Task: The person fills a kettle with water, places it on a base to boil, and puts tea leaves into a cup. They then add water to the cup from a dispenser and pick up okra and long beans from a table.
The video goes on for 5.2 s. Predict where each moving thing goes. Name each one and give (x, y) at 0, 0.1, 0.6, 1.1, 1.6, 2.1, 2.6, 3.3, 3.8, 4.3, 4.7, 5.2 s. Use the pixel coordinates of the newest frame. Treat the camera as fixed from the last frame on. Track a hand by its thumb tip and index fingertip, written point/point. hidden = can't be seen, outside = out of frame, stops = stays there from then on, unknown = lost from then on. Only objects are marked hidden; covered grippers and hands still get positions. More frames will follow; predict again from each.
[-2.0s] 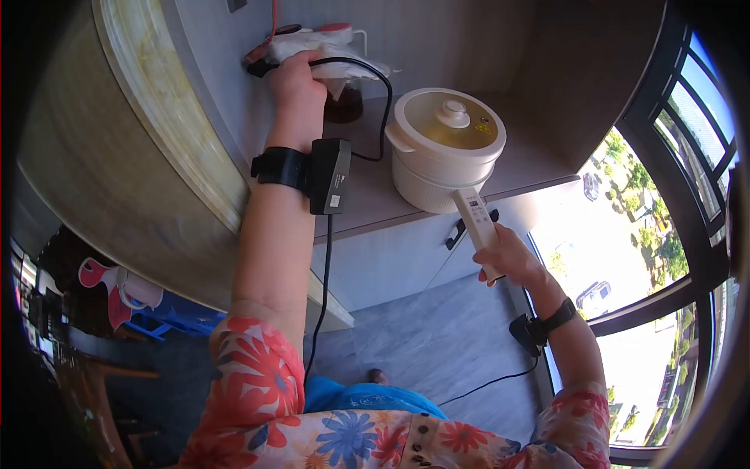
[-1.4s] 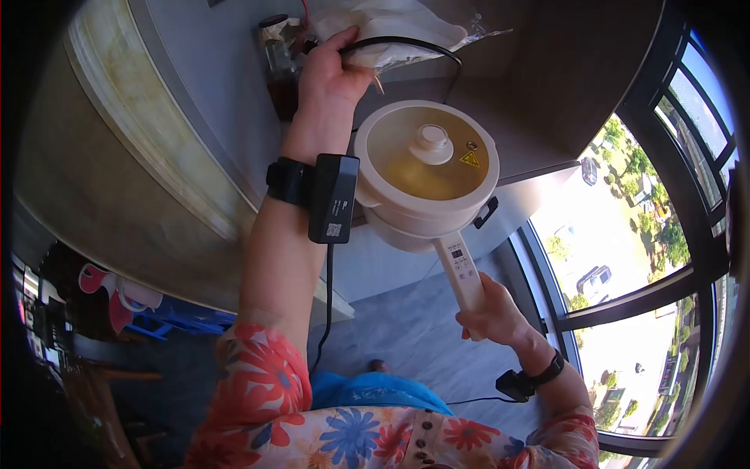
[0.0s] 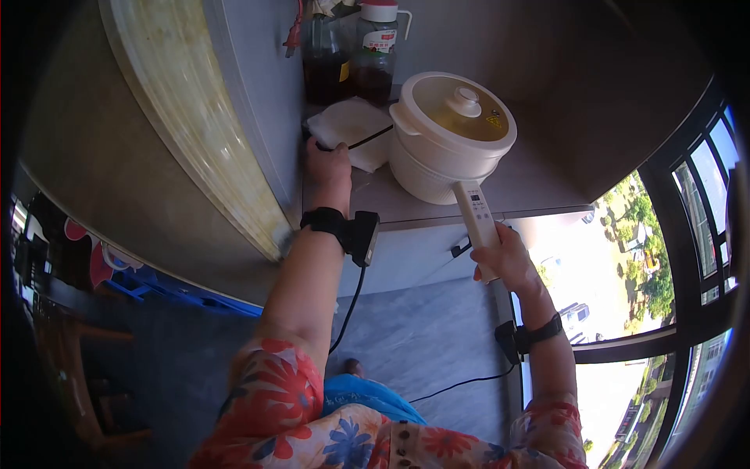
cream electric pot with lid and long handle: (451, 138) (444, 131) (436, 123) (428, 141) hidden hidden hidden hidden hidden hidden hidden hidden
black power cord: (366, 140) (355, 137) (339, 142) hidden hidden hidden hidden hidden hidden hidden hidden hidden
white plastic bag: (354, 129) (348, 128) (337, 130) hidden hidden hidden hidden hidden hidden hidden hidden hidden
left hand: (342, 145)/(312, 141) (347, 149)/(319, 140) (375, 272)/(375, 254) (239, 411)/(239, 402) outside outside unknown
right hand: (474, 255)/(477, 235) (468, 242)/(470, 225) (470, 212)/(467, 208) (397, 352)/(399, 349) (179, 418)/(186, 412) (113, 417)/(118, 414) (98, 436)/(101, 434) unknown

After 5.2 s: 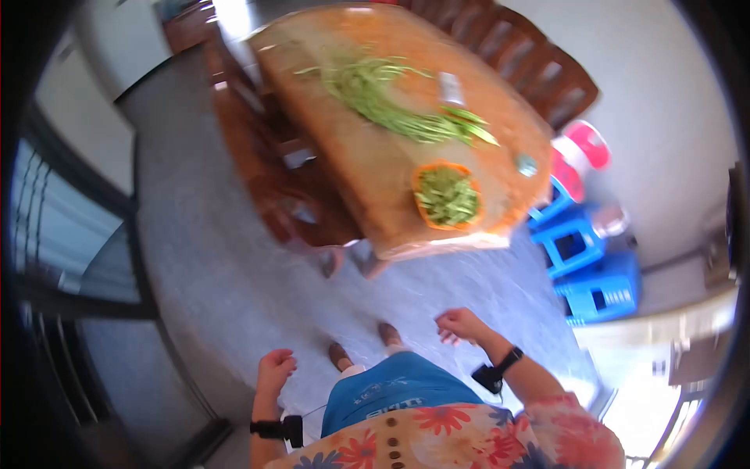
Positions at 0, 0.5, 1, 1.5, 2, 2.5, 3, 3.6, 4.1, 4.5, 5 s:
left hand: (294, 361)/(293, 352) (260, 458)/(254, 448) unknown
right hand: (440, 323)/(436, 324) (396, 325)/(406, 328) (300, 450)/(304, 440) outside unknown

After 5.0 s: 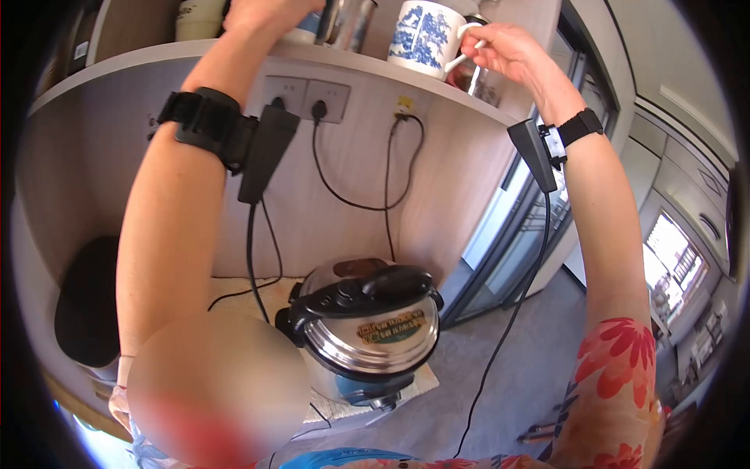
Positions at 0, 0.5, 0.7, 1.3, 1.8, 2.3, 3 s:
white ceramic mug with blue pattern: (425, 39) (584, 316) (577, 428) hidden hidden hidden hidden
left hand: (317, 5)/outside outside (413, 87)/(402, 42) (532, 468)/(542, 454) outside outside unknown
right hand: (467, 28)/(463, 36) (618, 342)/(617, 337) (604, 450)/(610, 446) unknown

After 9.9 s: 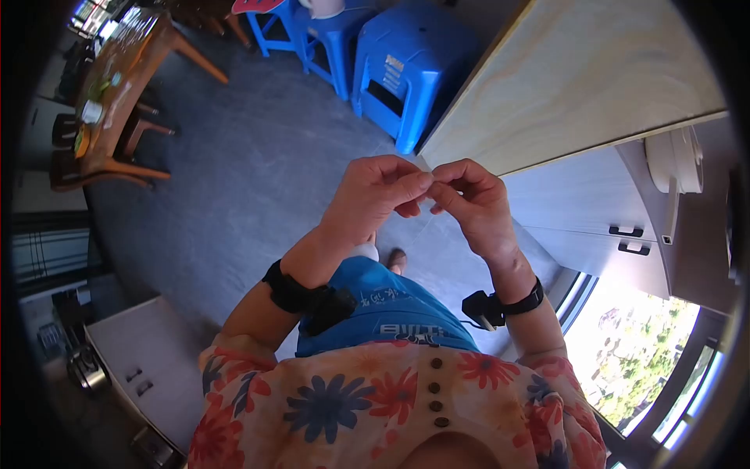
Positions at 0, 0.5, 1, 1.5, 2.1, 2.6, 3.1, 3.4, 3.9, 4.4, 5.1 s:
small clear bag of tea leaves: (429, 188) (235, 199) (145, 166) (124, 112) (100, 122) (93, 121) (87, 106) (82, 111) (75, 117) (77, 116) (79, 113)
left hand: (426, 176)/(428, 181) (228, 193)/(237, 194) (140, 163)/(146, 163) (121, 114)/(125, 112) (100, 125)/(102, 123) (90, 123)/(90, 121) (85, 112)/(90, 111) (81, 116)/(81, 116) stops
right hand: (435, 187)/(436, 180) (238, 195)/(241, 197) (143, 155)/(146, 159) (123, 106)/(125, 110) (100, 119)/(102, 120) (98, 115)/(99, 114) (85, 101)/(86, 100) (83, 102)/(84, 101) (78, 107)/(76, 108) (82, 104)/(78, 106) (84, 102)/(81, 104)

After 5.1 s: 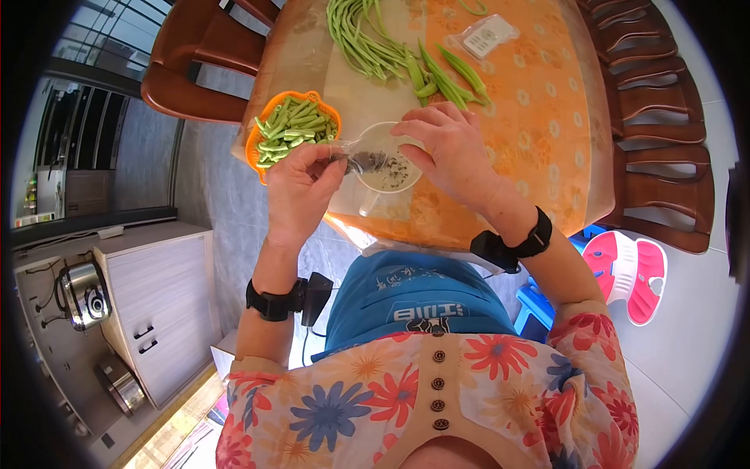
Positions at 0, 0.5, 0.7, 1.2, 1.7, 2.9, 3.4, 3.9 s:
small clear bag of tea leaves: (367, 157) (363, 160) (363, 159) (365, 154) (367, 154) (349, 133) (346, 138) (341, 136)
left hand: (342, 163)/(340, 156) (340, 163)/(339, 154) (341, 163)/(342, 153) (341, 162)/(340, 152) (342, 165)/(344, 153) (349, 153)/(341, 141) (355, 153)/(353, 138) (351, 147)/(350, 136)
right hand: (410, 149)/(400, 135) (402, 143)/(398, 139) (401, 143)/(398, 140) (402, 140)/(399, 137) (404, 138)/(400, 134) (393, 136)/(389, 130) (391, 134)/(390, 127) (377, 128)/(379, 121)

